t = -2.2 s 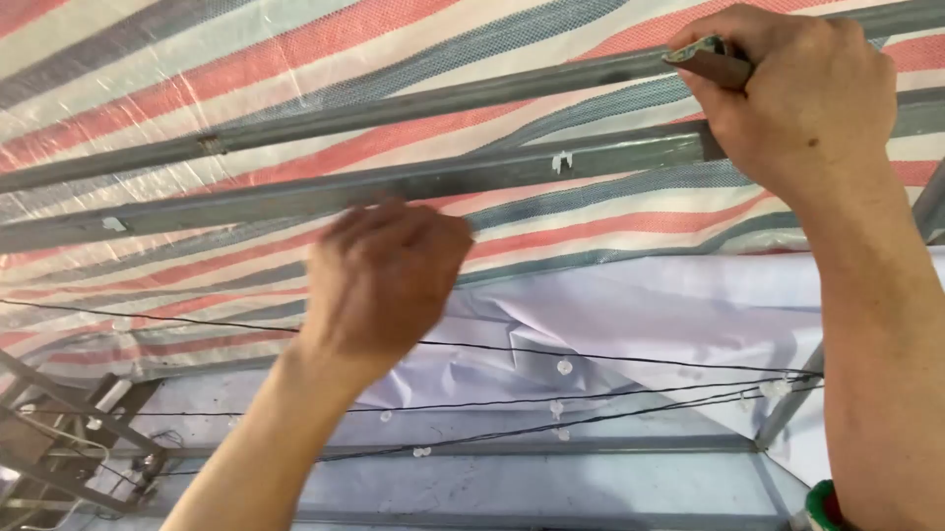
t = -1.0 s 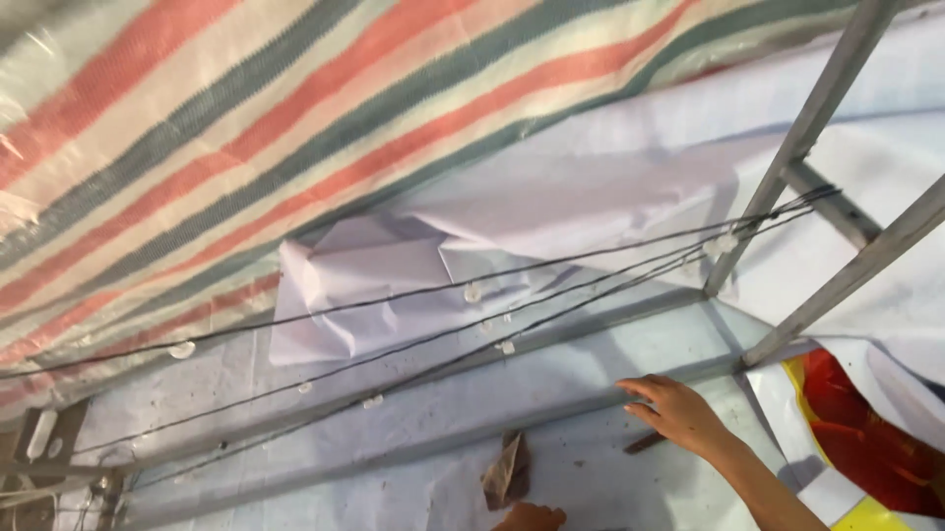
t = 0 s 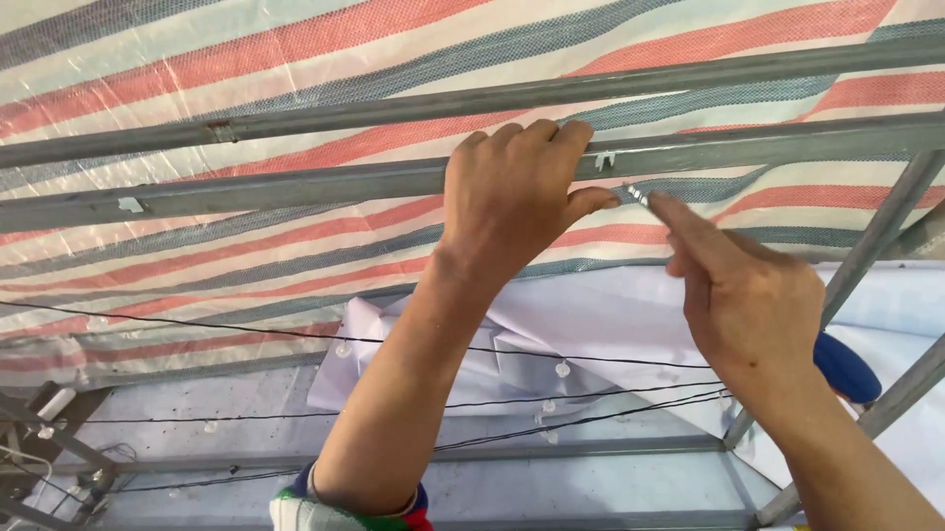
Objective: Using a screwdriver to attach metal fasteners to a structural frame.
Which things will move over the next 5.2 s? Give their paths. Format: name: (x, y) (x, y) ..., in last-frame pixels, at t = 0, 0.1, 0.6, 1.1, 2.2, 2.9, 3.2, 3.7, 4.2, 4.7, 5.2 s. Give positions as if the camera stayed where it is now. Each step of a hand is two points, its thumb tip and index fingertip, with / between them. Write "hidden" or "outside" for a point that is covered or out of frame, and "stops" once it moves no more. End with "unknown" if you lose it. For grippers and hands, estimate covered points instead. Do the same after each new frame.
screwdriver with blue and orange handle: (783, 317) (771, 295) (728, 291) (709, 296) (648, 313) (611, 298) (602, 311) (584, 300) (687, 167) (540, 142) (509, 149)
left hand: (610, 195)/(565, 143) (620, 184)/(563, 143) (638, 176)/(565, 143) (633, 173)/(570, 144) (639, 199)/(585, 143) (629, 203)/(588, 136) (625, 203)/(596, 126) (618, 194)/(598, 129) (589, 143)/(613, 118) (591, 130)/(609, 106) (591, 145)/(609, 121)
right hand: (697, 248)/(666, 194) (701, 233)/(663, 176) (703, 239)/(671, 173) (674, 224)/(656, 175) (643, 223)/(617, 191) (628, 226)/(610, 181) (626, 229)/(601, 186) (614, 205)/(594, 192) (701, 161)/(698, 152) (701, 115)/(706, 136) (683, 121)/(697, 147)

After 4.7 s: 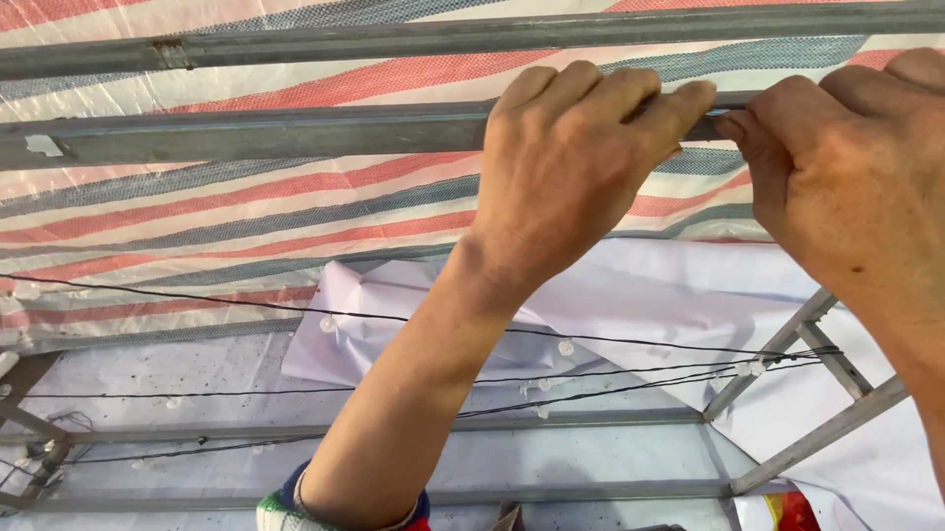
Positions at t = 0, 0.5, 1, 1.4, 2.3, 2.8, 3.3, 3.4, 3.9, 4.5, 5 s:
screwdriver with blue and orange handle: (727, 115) (720, 114) (727, 133) (724, 123) (695, 146) hidden hidden hidden hidden (735, 121) (745, 121)
left hand: (667, 105)/(699, 76) (665, 122)/(694, 96) (682, 144)/(650, 97) (689, 127)/(641, 114) (660, 95)/(691, 90) (680, 93)/(694, 87) (676, 113)/(676, 120) (681, 114)/(682, 123) (684, 115)/(688, 116) (662, 120)/(665, 108) (670, 117)/(679, 96)
right hand: (769, 98)/(774, 122) (752, 102)/(766, 134) (768, 112)/(789, 133) (765, 116)/(790, 154) (717, 125)/(743, 162) (762, 101)/(779, 129) (753, 100)/(786, 139) (746, 104)/(795, 141) (732, 120)/(788, 124) (741, 115)/(776, 120) (756, 118)/(765, 121)

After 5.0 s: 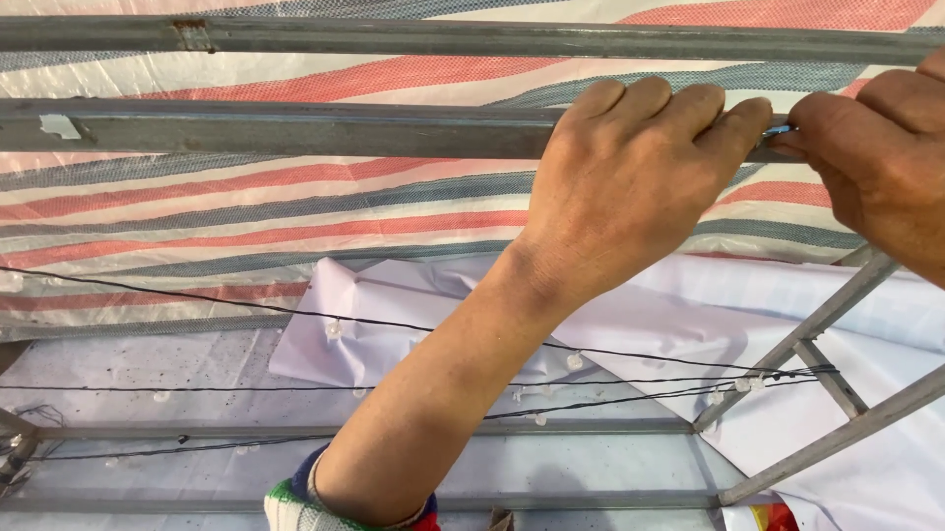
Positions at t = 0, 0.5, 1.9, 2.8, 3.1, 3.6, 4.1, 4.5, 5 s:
screwdriver with blue and orange handle: (778, 130) (786, 134) (756, 155) (911, 397) (777, 501) (625, 489) (619, 499) (613, 504) (611, 504)
left hand: (733, 119)/(748, 99) (724, 116)/(720, 118) (732, 162)/(693, 154) (771, 381)/(722, 373) (648, 459)/(649, 470) (713, 182)/(769, 124) (722, 169)/(695, 195) (723, 164)/(704, 196) (744, 143)/(700, 181)
right hand: (789, 128)/(798, 131) (806, 133)/(787, 126) (819, 141)/(800, 131) (748, 401)/(740, 368) (682, 461)/(660, 462) (606, 474)/(586, 478) (597, 484)/(578, 493) (589, 490)/(573, 498) (589, 490)/(574, 499)

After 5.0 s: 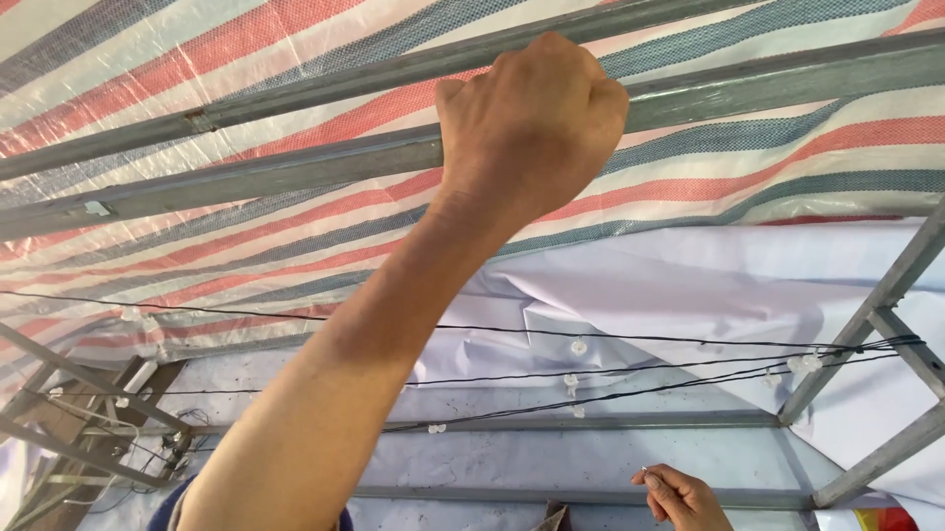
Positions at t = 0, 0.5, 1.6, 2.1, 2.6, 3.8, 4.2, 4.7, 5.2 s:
left hand: (592, 99)/(561, 146) (557, 134)/(573, 99) (577, 102)/(581, 110) (572, 107)/(574, 120) (577, 103)/(569, 119) (522, 111)/(553, 131) (547, 99)/(565, 114) (573, 116)/(578, 114) (541, 104)/(569, 105)

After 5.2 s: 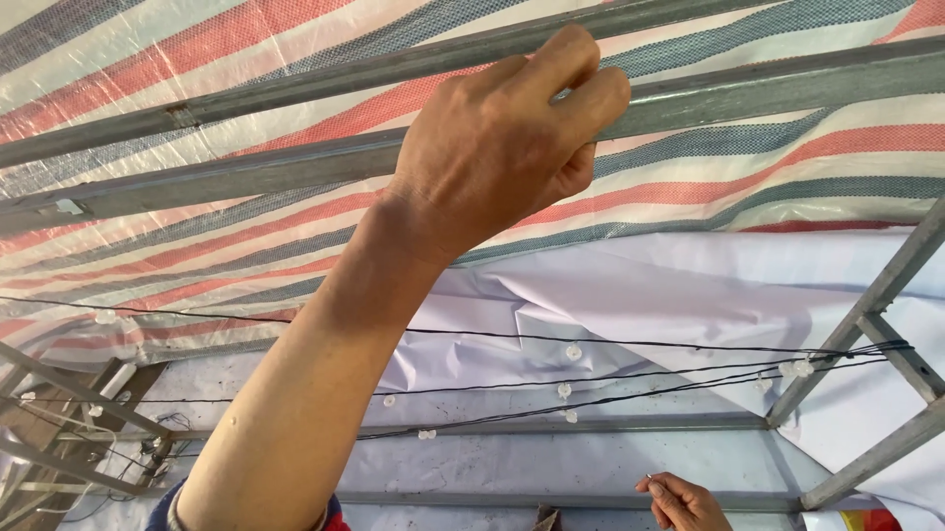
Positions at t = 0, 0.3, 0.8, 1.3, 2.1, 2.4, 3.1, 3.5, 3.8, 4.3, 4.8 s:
left hand: (562, 99)/(594, 100) (589, 125)/(612, 84) (573, 110)/(563, 123) (584, 94)/(586, 94) (583, 111)/(575, 119) (587, 98)/(565, 125) (560, 114)/(556, 116) (584, 119)/(579, 112) (598, 102)/(590, 48) (566, 99)/(559, 116) (599, 93)/(603, 38)

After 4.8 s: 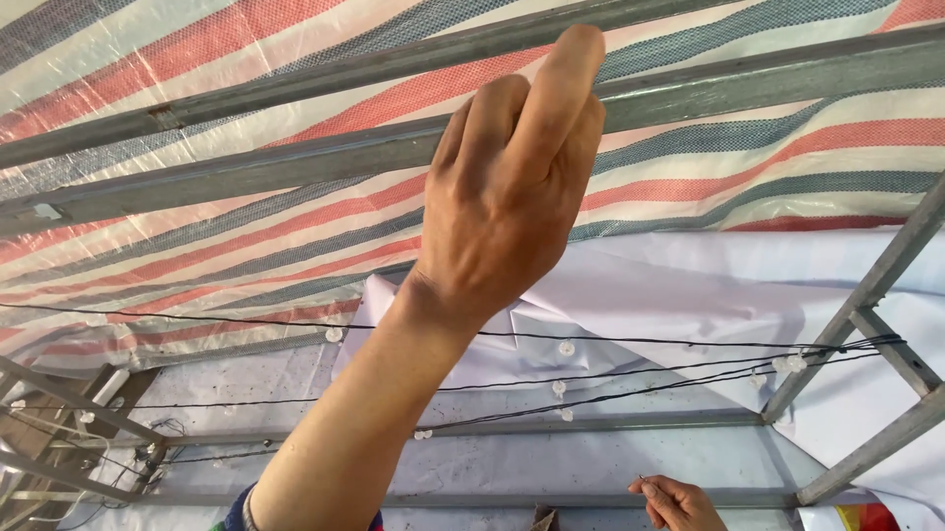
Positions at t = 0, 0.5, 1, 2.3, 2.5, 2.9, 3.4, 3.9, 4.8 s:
screwdriver with blue and orange handle: (672, 504) (674, 507) (678, 505) (678, 505) (676, 504) (676, 501) (676, 501) (677, 502) (915, 161)
left hand: (589, 97)/(592, 43) (570, 125)/(571, 121) (570, 97)/(582, 92) (566, 103)/(544, 144) (564, 121)/(566, 122) (561, 110)/(568, 78) (519, 131)/(549, 101) (554, 120)/(546, 140) (556, 153)/(549, 43)
right hand: (646, 489)/(631, 496) (650, 491)/(633, 498) (653, 488)/(636, 495) (654, 489)/(637, 496) (652, 487)/(634, 496) (652, 484)/(635, 490) (651, 485)/(634, 491) (654, 488)/(637, 492) (694, 129)/(709, 152)

